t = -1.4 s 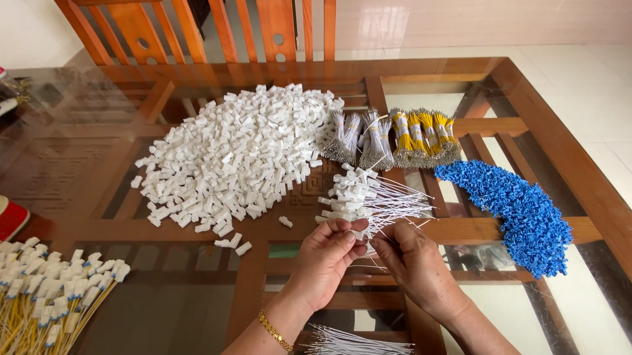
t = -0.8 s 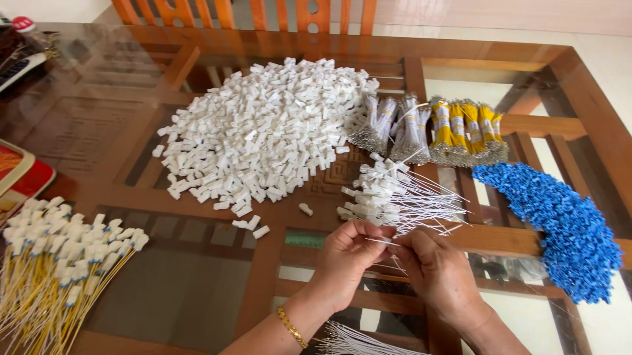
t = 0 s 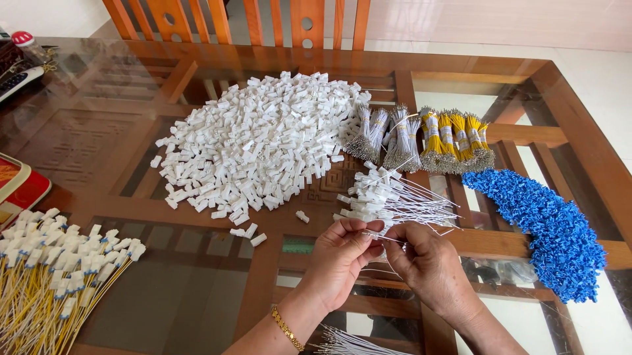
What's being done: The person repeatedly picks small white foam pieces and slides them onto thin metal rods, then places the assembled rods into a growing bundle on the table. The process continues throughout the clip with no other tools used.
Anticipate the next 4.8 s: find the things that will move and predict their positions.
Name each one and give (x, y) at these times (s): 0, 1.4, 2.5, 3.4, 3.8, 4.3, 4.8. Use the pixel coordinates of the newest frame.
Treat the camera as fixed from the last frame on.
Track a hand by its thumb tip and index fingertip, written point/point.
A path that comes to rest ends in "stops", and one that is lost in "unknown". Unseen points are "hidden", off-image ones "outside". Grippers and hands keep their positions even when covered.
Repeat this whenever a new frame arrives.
small white connector piece: (302, 216) (376, 243) (374, 239) hidden hidden hidden hidden
small bunch of white wire rods: hidden hidden hidden (339, 327) (344, 326) (353, 295) (363, 279)
left hand: (367, 237)/(362, 228) (376, 254)/(383, 241) (366, 244)/(372, 233) (317, 242)/(320, 217) (305, 271)/(312, 250) outside (329, 318)/(314, 257)
right hand: (390, 250)/(389, 243) (398, 251)/(396, 246) (393, 250)/(396, 248) (347, 339)/(362, 323) (349, 341)/(357, 314) (361, 306)/(367, 313) (381, 293)/(372, 298)

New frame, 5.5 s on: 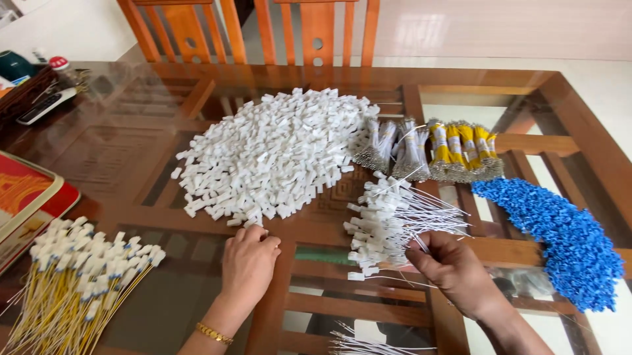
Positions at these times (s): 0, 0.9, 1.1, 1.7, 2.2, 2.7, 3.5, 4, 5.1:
small white connector piece: (265, 237) (379, 248) (377, 247) (376, 248) (378, 250) hidden hidden hidden hidden
small white connector piece: (253, 229) (253, 229) (253, 229) (253, 229) (253, 229) (239, 232) (359, 239) (384, 243) (385, 243)
small bunch of white wire rods: (419, 243) (412, 247) (412, 248) (408, 248) (396, 247) (402, 226) (406, 240) (410, 256) (402, 251)
left hand: (276, 251)/(275, 244) (369, 239)/(382, 242) (368, 239)/(378, 243) (373, 241)/(378, 244) (375, 245)/(379, 248) (250, 236)/(240, 233) (363, 250)/(372, 232) (374, 236)/(372, 236) (380, 240)/(375, 241)
right hand: (412, 256)/(407, 252) (405, 260)/(406, 257) (406, 260)/(411, 262) (401, 260)/(403, 258) (391, 260)/(392, 258) (402, 237)/(403, 235) (397, 250)/(393, 250) (405, 267)/(404, 261) (396, 260)/(399, 254)

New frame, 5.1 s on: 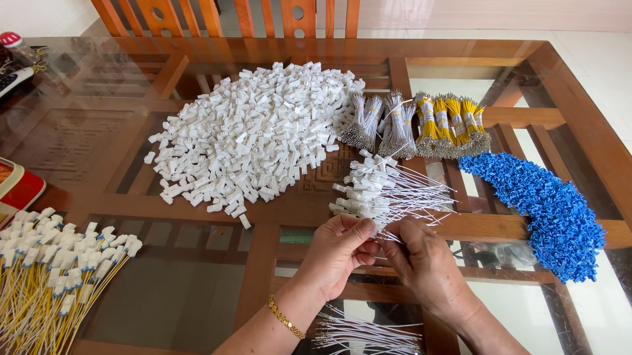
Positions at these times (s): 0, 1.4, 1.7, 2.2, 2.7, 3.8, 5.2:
small white connector piece: (245, 221) (384, 229) (382, 234) (375, 229) (373, 228) (379, 231) hidden
small bunch of white wire rods: (391, 237) (405, 232) (407, 227) (406, 229) (406, 231) (397, 234) (413, 219)
left hand: (368, 226)/(363, 228) (382, 235)/(382, 234) (379, 237)/(381, 234) (374, 234)/(376, 222) (372, 232)/(373, 218) (372, 240)/(368, 232) (343, 216)/(355, 217)
right hand: (385, 246)/(388, 241) (398, 242)/(402, 247) (394, 240)/(390, 236) (394, 241)/(391, 236) (397, 242)/(398, 241) (392, 244)/(396, 245) (403, 230)/(398, 231)

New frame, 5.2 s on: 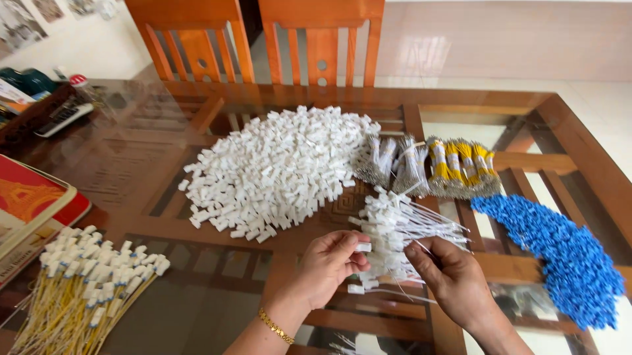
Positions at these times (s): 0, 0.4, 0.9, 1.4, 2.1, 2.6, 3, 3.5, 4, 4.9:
small white connector piece: (363, 247) (377, 250) (378, 251) (378, 253) (382, 253) hidden hidden hidden hidden hidden
small white connector piece: hidden hidden hidden hidden hidden hidden hidden (302, 245) (331, 239) (376, 257)
small bunch of white wire rods: (421, 246) (412, 252) (412, 254) (406, 251) (399, 251) (403, 243) (406, 247) (412, 254) (400, 261) (392, 263)
left hand: (354, 240)/(366, 242) (365, 241)/(378, 241) (364, 242)/(377, 242) (366, 243)/(378, 243) (372, 247)/(376, 246) (290, 236)/(281, 211) (306, 228)/(297, 204) (299, 256)/(296, 229) (334, 246)/(335, 236) (365, 250)/(374, 246)
right hand: (411, 256)/(407, 257) (403, 262)/(402, 261) (402, 263)/(404, 264) (400, 258)/(398, 262) (395, 259)/(398, 264) (405, 254)/(400, 245) (406, 261)/(401, 248) (412, 264)/(411, 258) (404, 270)/(402, 270) (397, 273)/(400, 265)

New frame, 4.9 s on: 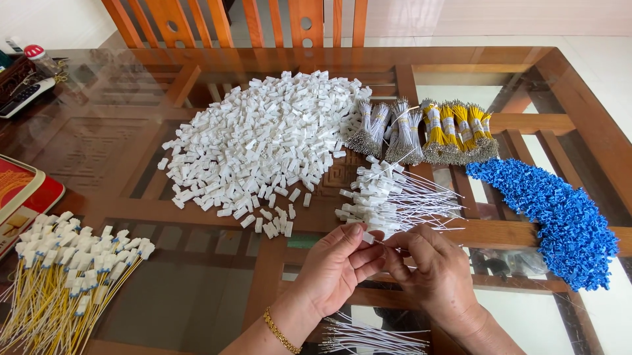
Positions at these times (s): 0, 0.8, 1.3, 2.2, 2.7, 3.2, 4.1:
small white connector piece: hidden hidden hidden (312, 200) (358, 233) (374, 232) (376, 232)
small bunch of white wire rods: hidden hidden hidden hidden (392, 242) (406, 237) (397, 237)
left hand: (357, 231)/(366, 227) (358, 232)/(362, 230) (371, 238)/(368, 225) (313, 207)/(315, 193) (350, 234)/(352, 219) (364, 231)/(366, 221) (365, 235)/(363, 226)
right hand: (391, 253)/(393, 245) (386, 251)/(391, 246) (388, 243)/(391, 244) (372, 310)/(374, 315) (398, 253)/(392, 248) (399, 252)/(396, 238) (395, 249)/(399, 246)

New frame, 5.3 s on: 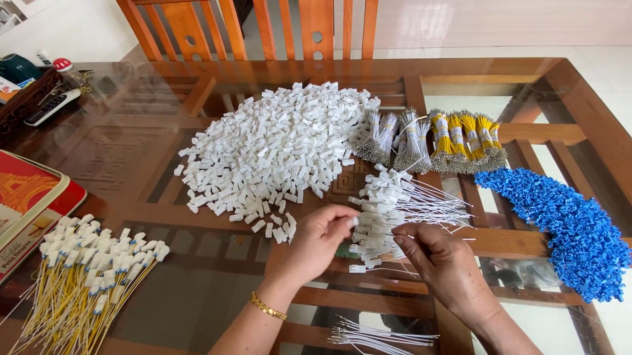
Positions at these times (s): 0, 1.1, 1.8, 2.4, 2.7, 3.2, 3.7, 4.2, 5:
small white connector piece: (354, 222) (380, 238) hidden hidden hidden hidden hidden hidden hidden
small white connector piece: hidden hidden hidden (303, 230) (331, 227) (349, 241) (359, 234) (377, 234) (378, 239)
small bunch of white wire rods: hidden hidden hidden (351, 326) (359, 295) (372, 271) (405, 246) (421, 238) (414, 234)
left hand: (351, 224)/(360, 218) (374, 237)/(376, 231) (366, 239)/(367, 222) (300, 235)/(301, 228) (331, 236)/(335, 223) (347, 247)/(349, 238) (354, 242)/(355, 231) (373, 240)/(377, 226) (374, 246)/(377, 232)
right hand: (400, 242)/(397, 240) (400, 254)/(402, 253) (389, 244)/(391, 241) (364, 331)/(375, 323) (375, 312)/(382, 308) (375, 282)/(366, 280) (396, 260)/(390, 256) (405, 248)/(398, 242) (402, 242)/(407, 252)

